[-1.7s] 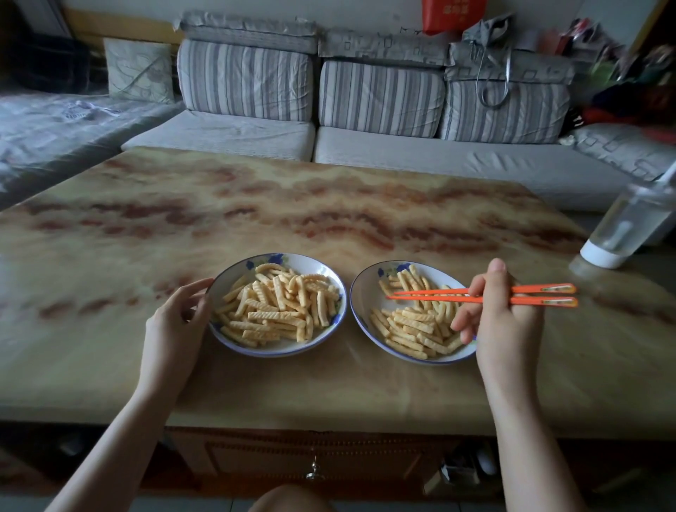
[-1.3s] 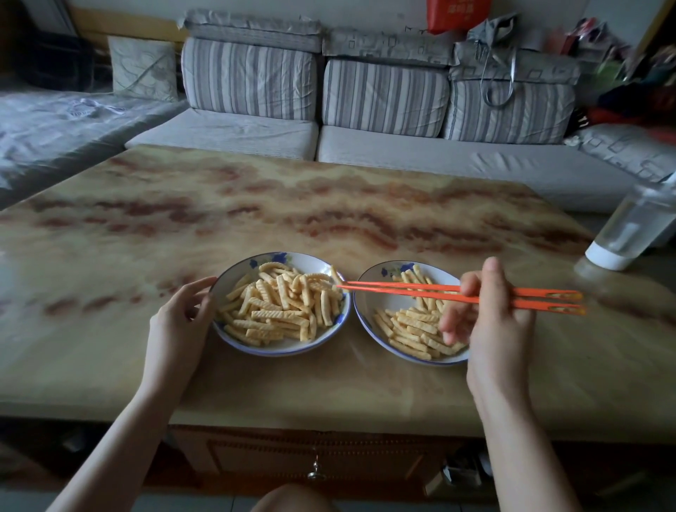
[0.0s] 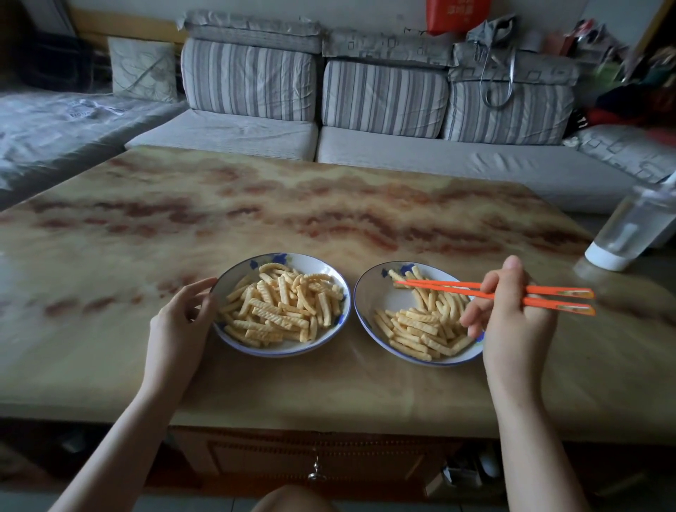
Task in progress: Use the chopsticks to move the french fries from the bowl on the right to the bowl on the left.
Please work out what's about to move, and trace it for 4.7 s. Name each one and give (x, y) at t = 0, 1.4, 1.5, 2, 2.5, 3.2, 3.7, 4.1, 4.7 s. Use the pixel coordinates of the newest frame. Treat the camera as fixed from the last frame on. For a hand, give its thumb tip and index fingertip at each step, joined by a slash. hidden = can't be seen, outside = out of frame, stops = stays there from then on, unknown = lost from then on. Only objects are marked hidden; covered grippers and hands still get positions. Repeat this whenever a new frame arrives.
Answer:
pair of orange chopsticks: (494, 292) (488, 290) (486, 289) (464, 287) (386, 293) (488, 296) (453, 286) (389, 298) (505, 294)
crinkle-cut french fry: hidden (416, 281) (415, 280) (342, 276) (284, 287) hidden hidden hidden hidden
crinkle-cut french fry: hidden hidden hidden (391, 293) (391, 294) (390, 295) (330, 270) hidden hidden
right hand: (515, 260)/(482, 291) (505, 260)/(478, 289) (503, 259)/(476, 289) (497, 257)/(467, 286) (414, 259)/(386, 293) (501, 263)/(474, 296) (487, 257)/(455, 288) (411, 261)/(388, 299) (520, 260)/(491, 292)

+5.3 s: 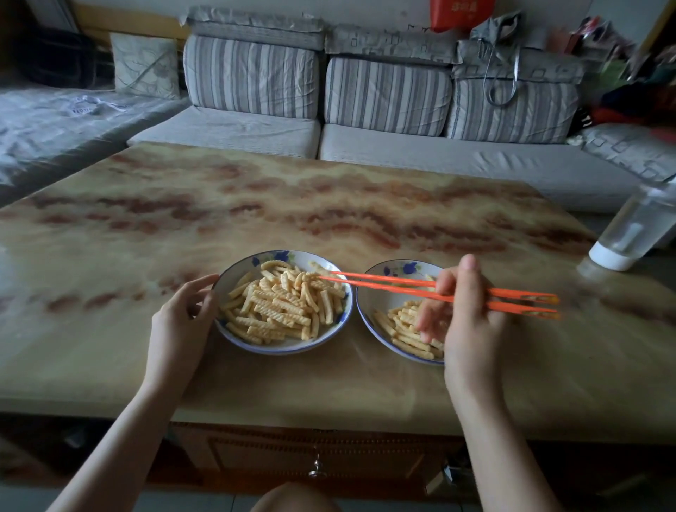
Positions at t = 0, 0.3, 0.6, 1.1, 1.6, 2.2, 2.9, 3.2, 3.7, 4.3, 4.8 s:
pair of orange chopsticks: (440, 289) (404, 293) (495, 283) (500, 285) (412, 284) (494, 283) (526, 291) (486, 283) (376, 271) (499, 285) (509, 298)
crinkle-cut french fry: (407, 283) (407, 283) (407, 283) (403, 283) (296, 279) hidden hidden hidden hidden hidden hidden
crinkle-cut french fry: hidden hidden hidden hidden hidden hidden (428, 278) (365, 265) (281, 261) (273, 268) (273, 268)
right hand: (471, 260)/(441, 294) (428, 260)/(400, 296) (517, 253)/(484, 281) (526, 254)/(495, 283) (443, 251)/(414, 284) (523, 254)/(489, 281) (549, 259)/(513, 291) (515, 255)/(484, 283) (397, 243)/(374, 271) (521, 249)/(495, 285) (520, 254)/(503, 298)

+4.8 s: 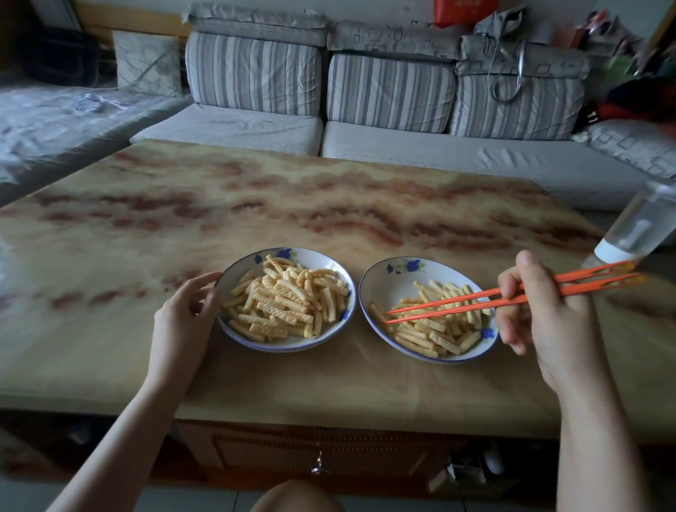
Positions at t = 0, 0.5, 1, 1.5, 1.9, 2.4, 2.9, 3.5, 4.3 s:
pair of orange chopsticks: (514, 296) (507, 289) (392, 269) (488, 284) (475, 290) (429, 267) (424, 270) (530, 290) (402, 273)
crinkle-cut french fry: (381, 318) (384, 296) (299, 251) (304, 263) (304, 263) (304, 263) (304, 263) hidden hidden
crinkle-cut french fry: hidden hidden hidden (382, 302) (382, 304) (322, 251) hidden hidden hidden
crinkle-cut french fry: hidden hidden hidden hidden hidden hidden hidden (402, 306) (300, 257)
right hand: (526, 251)/(508, 296) (528, 249)/(506, 289) (409, 241)/(385, 271) (500, 246)/(476, 289) (481, 254)/(462, 297) (454, 240)/(423, 270) (444, 239)/(414, 270) (543, 250)/(520, 291) (422, 243)/(394, 275)

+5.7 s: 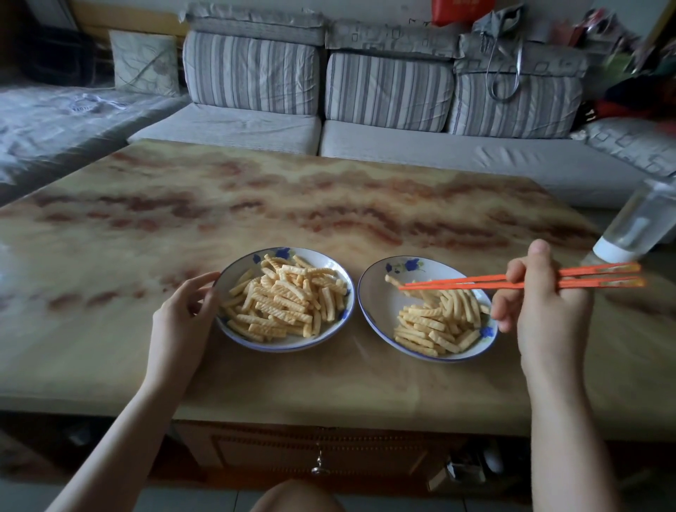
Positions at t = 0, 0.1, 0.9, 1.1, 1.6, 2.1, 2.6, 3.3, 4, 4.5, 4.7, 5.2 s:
pair of orange chopsticks: (522, 282) (509, 274) (413, 261) (491, 263) (523, 285) (455, 263) (380, 272) (534, 282) (434, 272) (413, 273) (491, 269) (527, 287)
crinkle-cut french fry: (397, 285) (381, 268) hidden hidden hidden hidden hidden hidden hidden hidden hidden hidden
crinkle-cut french fry: hidden hidden hidden (410, 293) (416, 295) (343, 254) (304, 263) hidden hidden hidden hidden hidden
crinkle-cut french fry: hidden hidden hidden hidden hidden (420, 286) (421, 288) (422, 290) (325, 260) hidden hidden hidden
right hand: (543, 242)/(515, 280) (534, 239)/(506, 275) (427, 233)/(402, 263) (511, 230)/(477, 263) (539, 249)/(514, 284) (482, 233)/(451, 266) (393, 244)/(374, 274) (550, 246)/(522, 281) (457, 241)/(431, 273) (432, 241)/(408, 273) (513, 241)/(479, 271) (543, 249)/(507, 282)

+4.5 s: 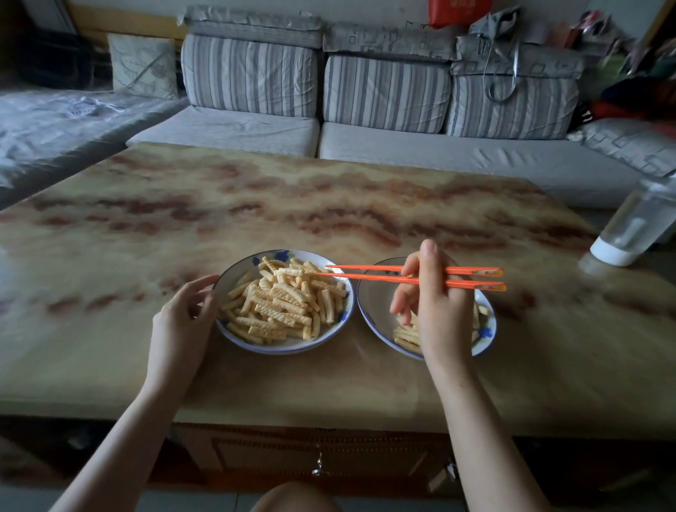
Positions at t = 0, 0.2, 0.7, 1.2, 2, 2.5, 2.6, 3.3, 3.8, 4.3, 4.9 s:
pair of orange chopsticks: (412, 274) (489, 271) (524, 288) (442, 271) (495, 271) (537, 285) (536, 286) (478, 268) (393, 276) (535, 286) (551, 293)
crinkle-cut french fry: hidden (434, 288) (433, 290) (338, 261) hidden hidden hidden hidden hidden hidden hidden
crinkle-cut french fry: hidden hidden hidden hidden hidden (444, 294) (446, 294) (358, 260) (296, 275) hidden hidden
right hand: (430, 243)/(406, 275) (510, 242)/(476, 272) (540, 251)/(505, 283) (463, 238)/(436, 272) (520, 241)/(486, 272) (552, 250)/(515, 280) (548, 251)/(512, 281) (507, 237)/(476, 270) (410, 245)/(387, 279) (558, 244)/(527, 283) (567, 249)/(545, 291)

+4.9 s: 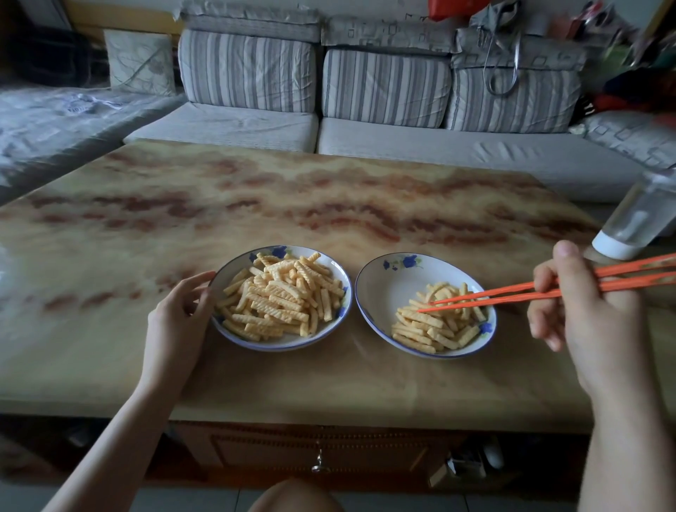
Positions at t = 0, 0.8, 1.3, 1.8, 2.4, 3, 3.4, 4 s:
pair of orange chopsticks: (551, 287) (442, 270) (451, 265) (546, 284) (539, 277) (386, 271) (376, 274) (523, 276)
crinkle-cut french fry: (421, 306) (306, 276) hidden hidden hidden hidden hidden hidden
crinkle-cut french fry: hidden hidden hidden (417, 305) (395, 284) (283, 277) hidden hidden
right hand: (568, 242)/(545, 285) (473, 232)/(450, 271) (481, 231)/(452, 265) (565, 237)/(542, 282) (569, 233)/(546, 274) (409, 234)/(390, 275) (394, 241)/(372, 278) (544, 236)/(520, 274)

